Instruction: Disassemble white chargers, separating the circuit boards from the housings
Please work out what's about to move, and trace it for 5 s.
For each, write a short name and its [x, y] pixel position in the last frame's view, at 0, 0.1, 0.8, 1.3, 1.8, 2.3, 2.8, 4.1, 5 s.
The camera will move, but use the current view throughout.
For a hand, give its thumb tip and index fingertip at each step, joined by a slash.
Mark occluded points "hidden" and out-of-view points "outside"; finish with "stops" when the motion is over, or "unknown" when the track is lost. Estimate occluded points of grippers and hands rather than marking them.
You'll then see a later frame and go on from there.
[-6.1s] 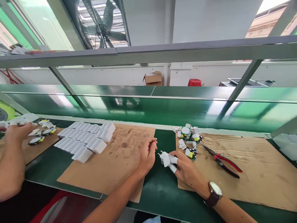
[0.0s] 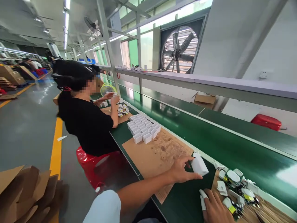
white charger with plug cap: [199, 165] [196, 162] [209, 174] [209, 175] [209, 175] [209, 176] [208, 174] [210, 177] [213, 184]
left hand: [202, 179]/[196, 161] [200, 172]/[196, 160] [207, 179]/[205, 174] [208, 180]/[205, 174] [208, 180]/[204, 173] [208, 177]/[206, 177] [208, 177]/[207, 174] [208, 185]/[209, 171] [202, 183]/[211, 182]
right hand: [210, 205]/[203, 204] [210, 205]/[203, 203] [217, 195]/[212, 181] [218, 198]/[210, 185] [217, 197]/[210, 181] [216, 196]/[209, 182] [215, 196]/[208, 188] [240, 207]/[234, 194] [206, 197]/[210, 169]

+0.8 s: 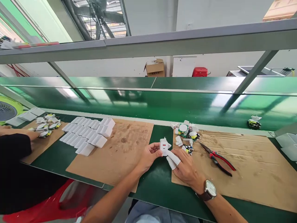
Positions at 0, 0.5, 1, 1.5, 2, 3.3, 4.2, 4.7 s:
white charger with plug cap: [164, 147] [164, 147] [165, 147] [165, 148] [164, 146] [166, 148] [169, 152] [206, 133]
left hand: [163, 152]/[164, 146] [164, 153]/[163, 146] [164, 153]/[163, 145] [163, 150]/[165, 148] [163, 149]/[165, 145] [166, 155]/[164, 143] [162, 156]/[167, 152] [160, 150]/[160, 143]
right hand: [173, 159]/[166, 152] [175, 160]/[166, 155] [174, 160]/[166, 153] [173, 160]/[165, 154] [173, 160]/[167, 157] [189, 154]/[184, 148] [166, 167]/[165, 141] [202, 138]/[207, 124]

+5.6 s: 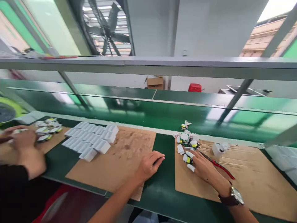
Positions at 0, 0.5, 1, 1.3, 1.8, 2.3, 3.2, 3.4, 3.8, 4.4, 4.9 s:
white charger housing: [99, 144] [99, 144] [105, 144] [111, 142] [104, 148] [159, 149] [161, 150] [160, 150] [162, 151] [166, 151] [167, 152]
circuit board with wired plug cap: [188, 159] [194, 151] [185, 165] [184, 168] [180, 167] [179, 165] [177, 169] [176, 166] [171, 149] [173, 151] [174, 153]
left hand: [161, 159]/[164, 158] [115, 150]/[112, 143] [109, 146]/[100, 144] [116, 146]/[108, 143] [110, 153]/[109, 152] [158, 153]/[155, 155] [165, 159]/[164, 142] [166, 161]/[164, 142] [164, 158]/[164, 142] [166, 159]/[167, 143] [167, 161]/[169, 145]
right hand: [193, 165]/[187, 162] [197, 154]/[193, 148] [191, 173]/[186, 162] [194, 174]/[189, 169] [184, 175]/[181, 163] [185, 170]/[179, 159] [185, 177]/[175, 161] [184, 172]/[177, 158] [177, 156]/[174, 143] [176, 161]/[174, 147] [176, 162]/[173, 147]

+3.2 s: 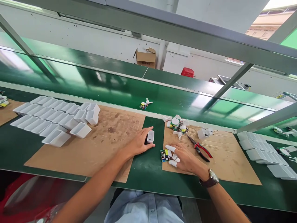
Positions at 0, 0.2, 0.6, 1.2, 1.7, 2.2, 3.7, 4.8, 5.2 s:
white charger housing: [151, 137] [150, 137] [152, 138] [157, 137] stops
circuit board with wired plug cap: [166, 155] [165, 152] [162, 136] [162, 139] [162, 141] [165, 139] [162, 141] stops
left hand: [154, 144]/[154, 128] [154, 146]/[153, 127] [152, 144]/[154, 127] [155, 145]/[158, 129] stops
right hand: [171, 161]/[164, 146] [171, 156]/[166, 144] [167, 142]/[166, 130] [166, 147]/[165, 133] [165, 148]/[164, 133] [167, 146]/[170, 132] [164, 148]/[165, 133] [165, 148]/[162, 135] [164, 148]/[161, 135]

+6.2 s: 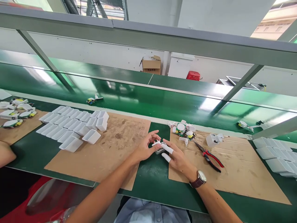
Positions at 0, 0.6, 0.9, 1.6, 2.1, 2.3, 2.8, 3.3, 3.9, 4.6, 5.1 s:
white charger housing: [159, 149] [159, 148] [159, 147] [159, 148] [160, 146] [163, 143] [164, 147] [165, 147] [164, 148] stops
circuit board with wired plug cap: [159, 146] [158, 146] [157, 146] [157, 146] [158, 145] [166, 139] [165, 143] [164, 143] [164, 143] stops
left hand: [160, 145]/[159, 131] [155, 139]/[154, 132] [155, 139]/[156, 134] [156, 138]/[156, 135] [152, 140]/[155, 131] [163, 155]/[157, 133] [165, 154]/[165, 139] [165, 155]/[165, 139] [165, 156]/[165, 139] [165, 156]/[165, 141] [166, 159]/[165, 140]
right hand: [165, 155]/[161, 145] [163, 152]/[156, 149] [161, 152]/[156, 145] [161, 153]/[155, 146] [163, 152]/[158, 148] [167, 144]/[164, 141] [167, 146]/[163, 145] [166, 146]/[162, 144] [166, 151]/[160, 145] [165, 154]/[162, 145] [166, 154]/[161, 147]

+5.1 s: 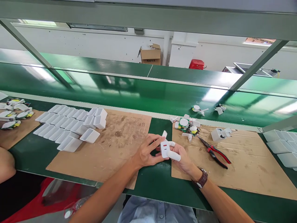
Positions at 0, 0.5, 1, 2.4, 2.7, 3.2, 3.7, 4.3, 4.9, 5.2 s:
circuit board with wired plug cap: [165, 144] [165, 144] [165, 142] [157, 145] [162, 142] [160, 142] [163, 141] stops
left hand: [167, 158]/[166, 139] [168, 159]/[166, 138] [165, 154]/[165, 138] [156, 151]/[153, 130] [149, 148]/[147, 128] [151, 146]/[149, 128] [155, 144]/[151, 128] [166, 152]/[164, 136] stops
right hand: [167, 154]/[162, 145] [167, 153]/[161, 147] [165, 155]/[166, 144] [165, 152]/[158, 146] [168, 150]/[160, 145] [168, 149]/[160, 145] [166, 149]/[162, 145] [169, 143]/[162, 141] stops

